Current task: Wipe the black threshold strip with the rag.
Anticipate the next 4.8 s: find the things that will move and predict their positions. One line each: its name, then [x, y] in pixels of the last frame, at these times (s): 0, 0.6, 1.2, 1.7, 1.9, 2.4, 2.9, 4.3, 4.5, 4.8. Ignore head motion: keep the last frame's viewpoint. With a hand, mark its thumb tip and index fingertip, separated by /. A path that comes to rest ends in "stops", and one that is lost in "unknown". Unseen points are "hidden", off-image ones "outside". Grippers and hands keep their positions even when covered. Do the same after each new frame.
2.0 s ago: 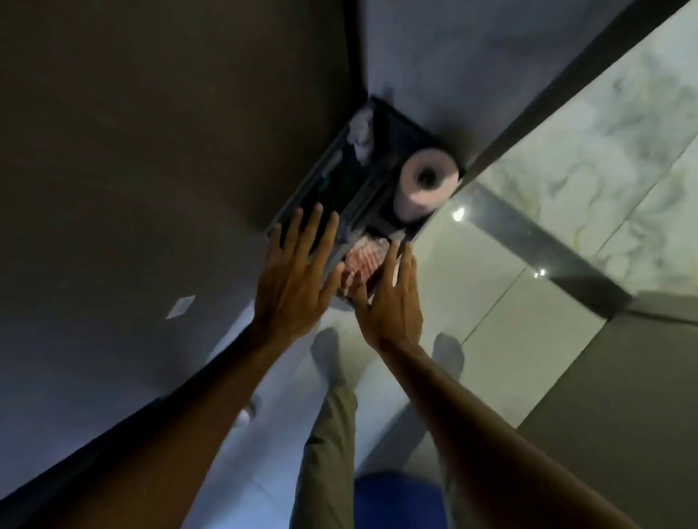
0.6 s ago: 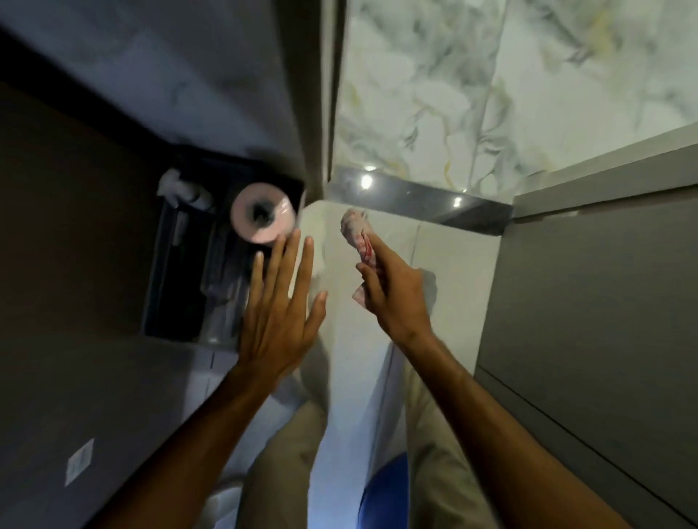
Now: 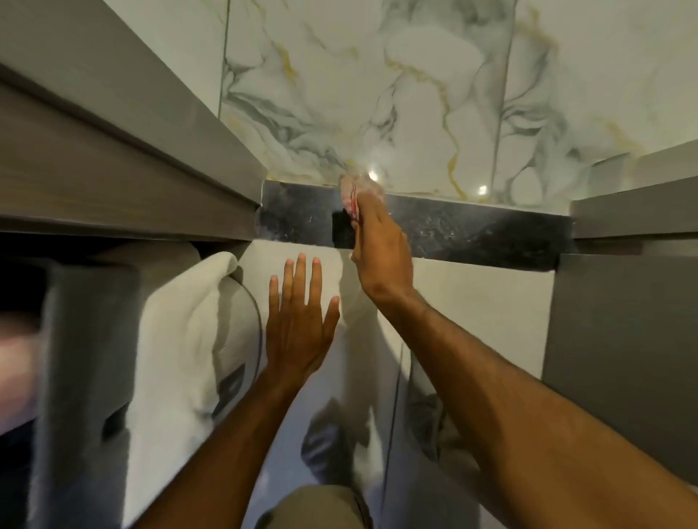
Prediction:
pink and white checkered rag: [356, 199] [329, 198] [282, 208] [321, 221] [343, 189] [370, 212] [407, 232] [467, 212] [440, 235] [403, 203]
left hand: [337, 298]/[314, 264] [325, 300]/[307, 273] [319, 295]/[288, 276] [316, 301]/[291, 277] [322, 299]/[304, 272] [346, 294]/[330, 266] [358, 293]/[342, 262] [379, 288]/[364, 254] stops
right hand: [356, 230]/[355, 200] [318, 223]/[329, 196] [290, 240]/[283, 211] [330, 247]/[327, 216] [330, 223]/[337, 192] [365, 244]/[370, 216] [404, 262]/[414, 236] [437, 233]/[460, 212] [428, 260]/[444, 239] [394, 234]/[402, 205]

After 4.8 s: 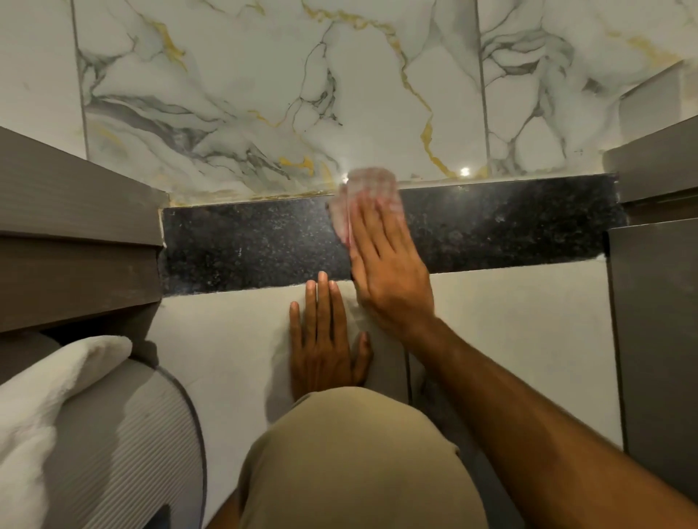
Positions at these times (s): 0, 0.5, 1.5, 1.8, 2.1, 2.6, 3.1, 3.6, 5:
pink and white checkered rag: [368, 203] [315, 229] [309, 259] [460, 210] [540, 210] [557, 179] [555, 186] [434, 230] [203, 258]
left hand: [358, 328]/[324, 288] [323, 349]/[287, 314] [333, 358]/[304, 320] [412, 334]/[391, 289] [437, 330]/[422, 279] [450, 321]/[439, 270] [458, 314]/[445, 262] [388, 330]/[370, 284] [292, 376]/[269, 341]
right hand: [364, 250]/[367, 207] [328, 279]/[322, 237] [324, 302]/[319, 262] [458, 269]/[464, 211] [513, 254]/[535, 199] [532, 230]/[562, 174] [541, 247]/[567, 192] [422, 279]/[434, 234] [229, 300]/[205, 264]

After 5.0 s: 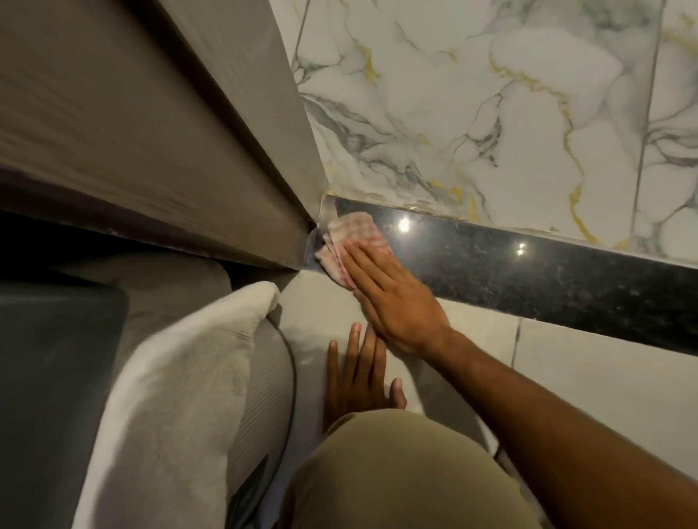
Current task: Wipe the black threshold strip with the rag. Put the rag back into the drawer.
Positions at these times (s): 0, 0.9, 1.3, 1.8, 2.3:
pink and white checkered rag: [351, 245] [460, 260] hidden hidden outside
left hand: [392, 377]/[375, 338] [409, 408]/[370, 340] unknown
right hand: [361, 289]/[350, 251] [471, 313]/[491, 248] unknown

